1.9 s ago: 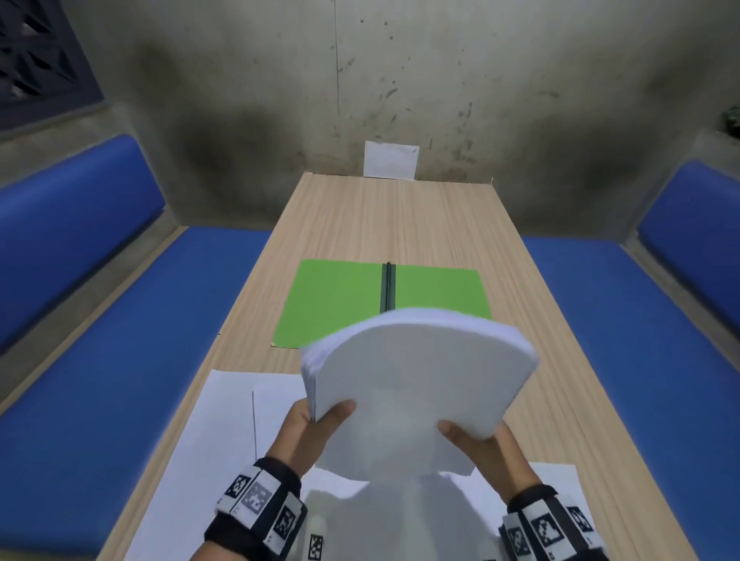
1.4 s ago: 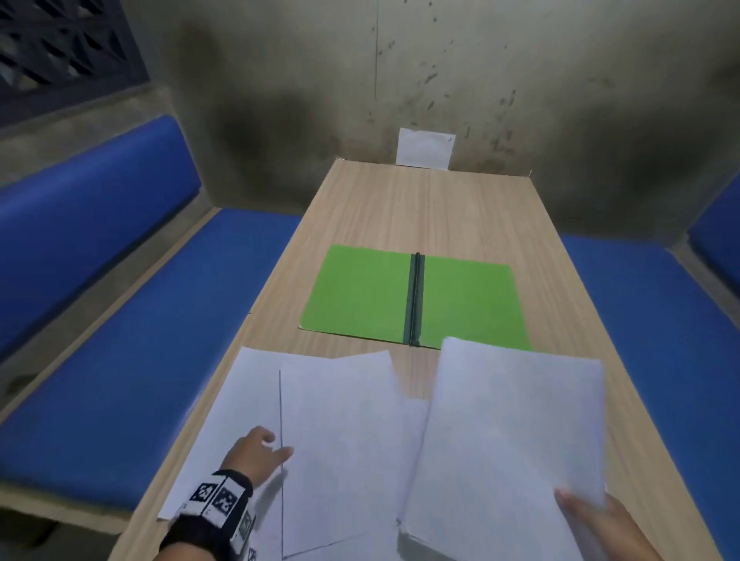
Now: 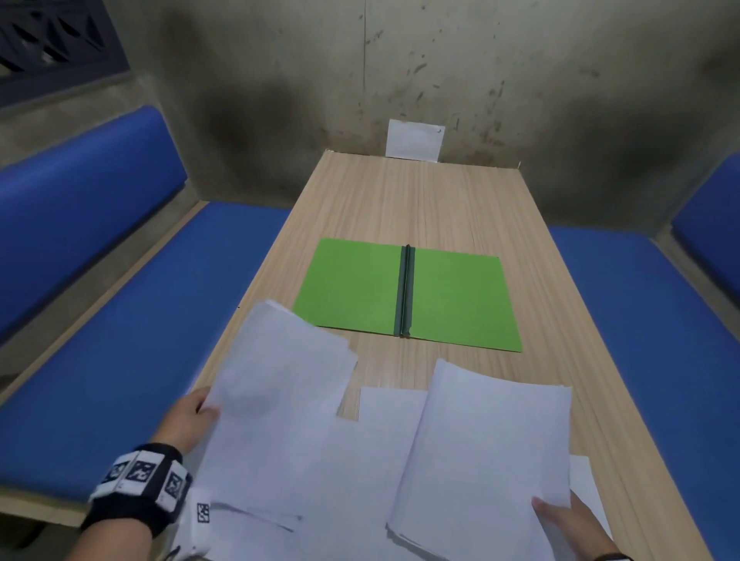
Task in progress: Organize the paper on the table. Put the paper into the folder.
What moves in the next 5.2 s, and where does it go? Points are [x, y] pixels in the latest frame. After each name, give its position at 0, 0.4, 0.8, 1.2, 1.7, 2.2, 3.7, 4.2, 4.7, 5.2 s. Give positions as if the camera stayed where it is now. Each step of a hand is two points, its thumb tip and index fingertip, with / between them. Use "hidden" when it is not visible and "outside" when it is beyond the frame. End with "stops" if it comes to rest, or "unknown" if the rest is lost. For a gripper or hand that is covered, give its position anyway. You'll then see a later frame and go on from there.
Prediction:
thick stack of white paper: [486, 463] [560, 430] [461, 472] [446, 472] [447, 470] [417, 423] [367, 456] [390, 446] [411, 359] [416, 392]
few loose white sheets: [277, 416] [292, 459] [332, 485] [323, 479] [324, 354] hidden hidden hidden hidden hidden
loose white sheet: [584, 492] [584, 492] [584, 492] [584, 492] [584, 492] [584, 492] [476, 356] hidden hidden hidden
left hand: [215, 412]/[219, 398] [258, 379]/[270, 377] [333, 445]/[337, 424] [312, 426]/[330, 408] [264, 327]/[269, 317] [359, 397]/[348, 379] [334, 419]/[320, 420] [345, 449]/[337, 418] [364, 395]/[357, 353] [354, 351]/[346, 330]
right hand: [527, 496]/[530, 478] [576, 463]/[577, 452] [493, 487]/[498, 474] [493, 500]/[485, 481] [500, 492]/[486, 475] [472, 444]/[462, 431] [511, 375]/[504, 373] [436, 443]/[459, 429] [451, 394]/[450, 372] [536, 353]/[481, 348]

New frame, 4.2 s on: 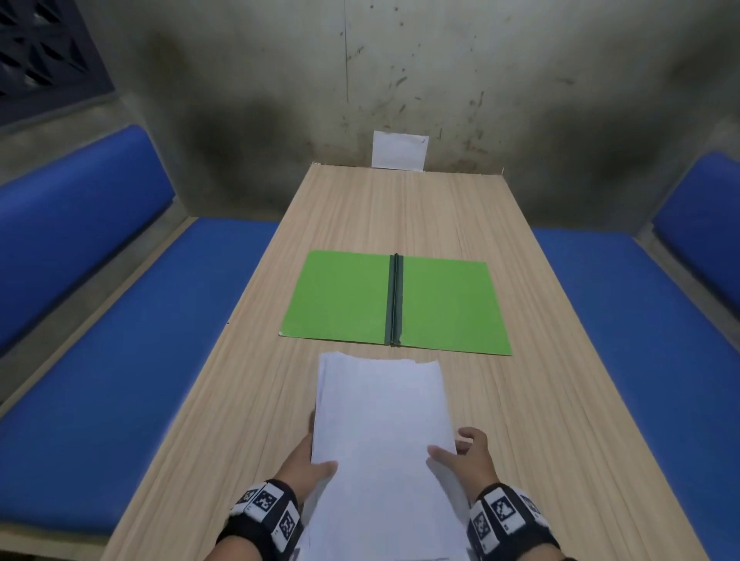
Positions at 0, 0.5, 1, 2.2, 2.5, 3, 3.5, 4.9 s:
thick stack of white paper: [384, 457] [398, 369] [400, 402] [395, 396] [395, 408] [403, 404] [419, 386] [399, 381]
left hand: [338, 463]/[330, 431] [351, 407]/[343, 365] [336, 364]/[330, 342] [336, 359]/[294, 281] [381, 387]/[347, 395] [334, 388]/[336, 376] [363, 414]/[334, 363] [328, 365]/[314, 344]
right hand: [429, 451]/[452, 436] [438, 402]/[437, 379] [514, 358]/[465, 354] [434, 413]/[438, 414] [435, 390]/[434, 386] [463, 408]/[466, 386] [476, 379]/[473, 372] [473, 385]/[473, 373]

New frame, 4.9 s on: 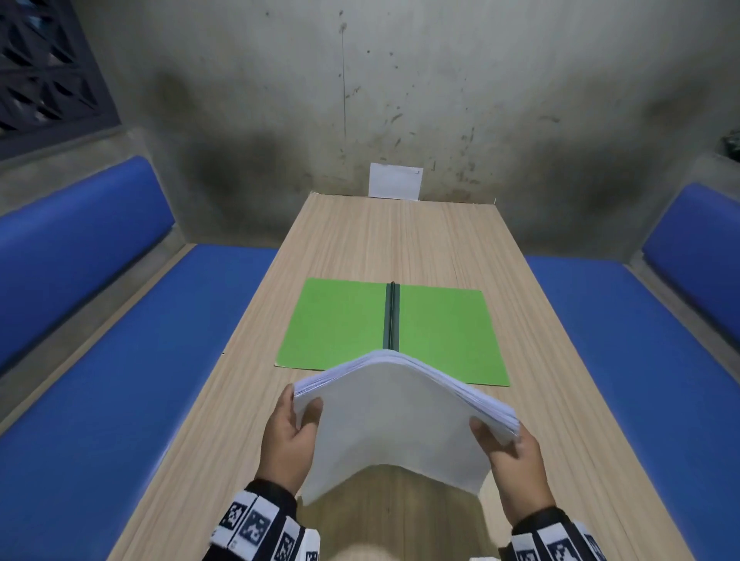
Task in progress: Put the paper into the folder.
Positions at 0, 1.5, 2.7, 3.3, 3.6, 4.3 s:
thick stack of white paper: [395, 416] [399, 424] [409, 439] [402, 452] [405, 446] [395, 445]
left hand: [324, 400]/[310, 378] [328, 420]/[311, 411] [351, 408]/[350, 407] [357, 477]/[357, 458] [356, 480]/[355, 479] [336, 400]/[335, 388]
right hand: [471, 421]/[470, 408] [472, 431]/[475, 420] [484, 428]/[488, 416] [437, 482]/[432, 463] [432, 480]/[436, 468] [467, 379]/[465, 398]

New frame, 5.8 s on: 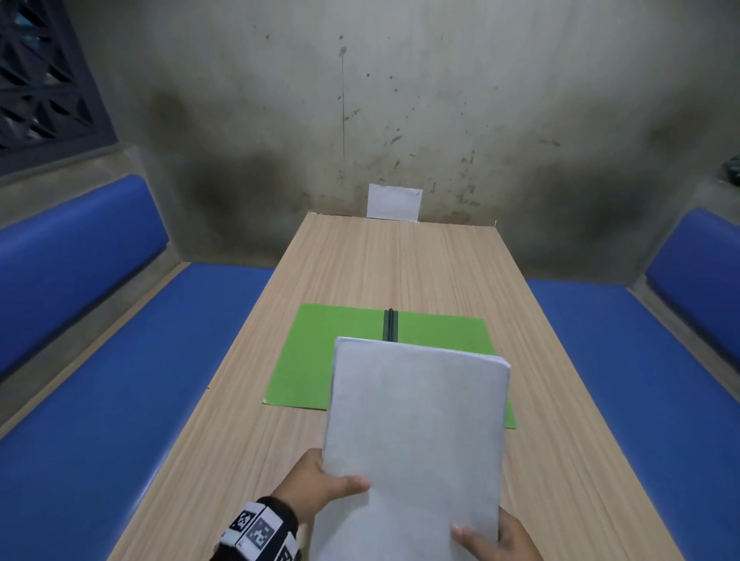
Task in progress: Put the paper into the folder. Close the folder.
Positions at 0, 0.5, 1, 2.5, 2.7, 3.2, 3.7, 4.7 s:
green folder: [384, 331] hidden hidden [377, 517] [379, 520] [467, 515] [465, 517] [388, 540]

